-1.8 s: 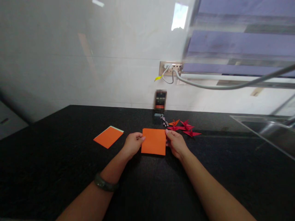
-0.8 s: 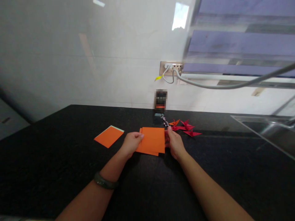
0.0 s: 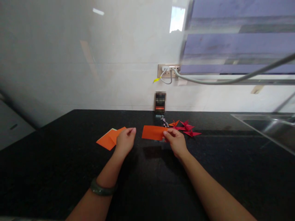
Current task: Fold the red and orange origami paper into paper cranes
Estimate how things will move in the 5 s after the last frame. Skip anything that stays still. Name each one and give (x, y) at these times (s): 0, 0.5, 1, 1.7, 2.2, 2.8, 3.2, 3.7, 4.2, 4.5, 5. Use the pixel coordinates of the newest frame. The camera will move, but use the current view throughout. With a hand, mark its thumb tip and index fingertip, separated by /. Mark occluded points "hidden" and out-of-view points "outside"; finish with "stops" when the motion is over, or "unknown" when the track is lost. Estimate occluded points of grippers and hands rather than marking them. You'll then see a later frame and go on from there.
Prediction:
orange origami paper sheet: (154, 133) (144, 140) (147, 137) (151, 140) (152, 143) (153, 141) (153, 141) (153, 141) (152, 143) (152, 142) (153, 140)
orange origami paper sheet: (118, 135) (127, 134) stops
left hand: (137, 128)/(137, 131) (136, 130)/(142, 130) (144, 136)/(147, 134) (152, 139)/(151, 136) (153, 144)/(152, 137) (150, 138)/(151, 141) stops
right hand: (163, 132)/(164, 132) (156, 147)/(152, 145) (156, 141)/(155, 142) (158, 134)/(161, 131) (158, 136)/(157, 140) (152, 140)/(153, 142) (154, 138)/(157, 144) (154, 138)/(157, 144) (151, 142)/(150, 140) (152, 142)/(155, 145) (156, 137)/(158, 141)

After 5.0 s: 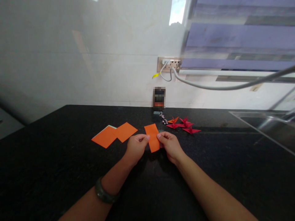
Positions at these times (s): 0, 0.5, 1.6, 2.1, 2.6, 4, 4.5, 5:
orange origami paper sheet: (153, 138) (154, 143) (151, 138) (151, 133) (146, 139) (155, 140) stops
left hand: (150, 136)/(152, 140) (152, 142)/(154, 138) (143, 135)/(144, 138) (144, 132)/(140, 126) (147, 135)/(148, 136) (156, 140)/(158, 141) (154, 139)/(157, 139) (154, 139)/(157, 139)
right hand: (156, 135)/(158, 139) (156, 141)/(154, 144) (162, 135)/(161, 137) (161, 133)/(160, 135) (148, 152)/(144, 153) (158, 135)/(159, 138) unknown

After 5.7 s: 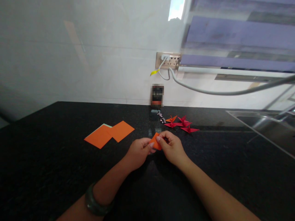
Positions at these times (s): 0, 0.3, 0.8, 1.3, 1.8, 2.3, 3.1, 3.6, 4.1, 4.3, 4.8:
orange origami paper sheet: (156, 142) (156, 142) (155, 144) (154, 147) (155, 147) (155, 149) (154, 151) (152, 145) (154, 144) (154, 150) (150, 143)
left hand: (155, 144)/(158, 146) (155, 144)/(156, 147) (152, 139)/(154, 142) (152, 142)/(156, 143) (153, 143)/(157, 143) (152, 142)/(157, 146) (152, 142)/(155, 144) (147, 138)/(149, 141) (149, 139)/(150, 142) (151, 144)/(154, 146) (146, 139)/(149, 141)
right hand: (159, 137)/(159, 141) (159, 138)/(160, 143) (159, 140)/(158, 144) (158, 141)/(158, 145) (158, 141)/(158, 145) (158, 142)/(159, 146) (157, 144)/(157, 148) (157, 141)/(158, 143) (157, 139)/(157, 143) (157, 144)/(156, 148) (153, 149)/(156, 144)

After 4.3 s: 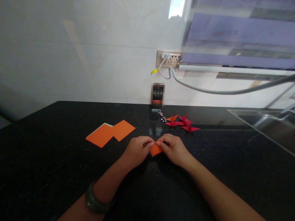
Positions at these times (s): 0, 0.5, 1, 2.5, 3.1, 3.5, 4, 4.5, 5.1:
orange origami paper sheet: (155, 149) (151, 142) (153, 144) (154, 138) (152, 135) stops
left hand: (152, 143)/(155, 145) (147, 138)/(149, 140) (149, 139)/(152, 141) (155, 141)/(153, 145) stops
right hand: (158, 142)/(157, 147) (154, 148)/(157, 143) (152, 155)/(151, 151) (159, 136)/(160, 139) (159, 137)/(157, 135) (159, 137)/(156, 137) (163, 136)/(157, 134) (158, 137)/(157, 140) (162, 133)/(159, 137)

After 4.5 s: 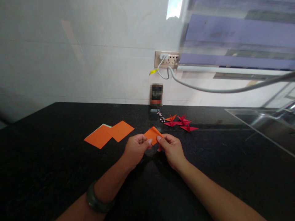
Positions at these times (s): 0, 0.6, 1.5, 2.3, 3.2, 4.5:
orange origami paper sheet: (153, 136) (153, 136) (158, 143) (153, 138) (151, 141) (156, 135)
left hand: (153, 140)/(150, 145) (153, 140)/(150, 145) (154, 147)/(152, 152) (153, 142)/(150, 146) (151, 138)/(151, 142) (154, 137)/(155, 139)
right hand: (157, 137)/(156, 140) (161, 134)/(158, 138) (153, 143)/(156, 143) (158, 136)/(159, 144) (157, 136)/(159, 142) (158, 140)/(154, 138)

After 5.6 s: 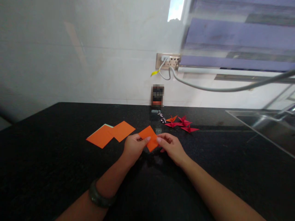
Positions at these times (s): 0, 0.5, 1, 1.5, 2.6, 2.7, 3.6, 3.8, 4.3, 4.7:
orange origami paper sheet: (149, 138) (154, 144) (155, 146) (151, 148) (149, 150) (149, 150) (149, 152) (149, 152) (149, 153) (150, 156)
left hand: (152, 139)/(152, 139) (152, 141)/(149, 132) (155, 142)/(157, 144) (152, 141)/(155, 143) (153, 139)/(153, 145) (152, 138)/(151, 145) (153, 141)/(151, 144) (154, 142)/(151, 145) (154, 142)/(152, 145) (157, 147)/(153, 148)
right hand: (157, 139)/(156, 139) (161, 142)/(157, 139) (160, 138)/(157, 137) (161, 142)/(153, 141) (161, 151)/(150, 148) (161, 151)/(149, 148) (155, 144)/(153, 148) (155, 145)/(152, 148) (155, 146)/(153, 149) (155, 148)/(154, 152)

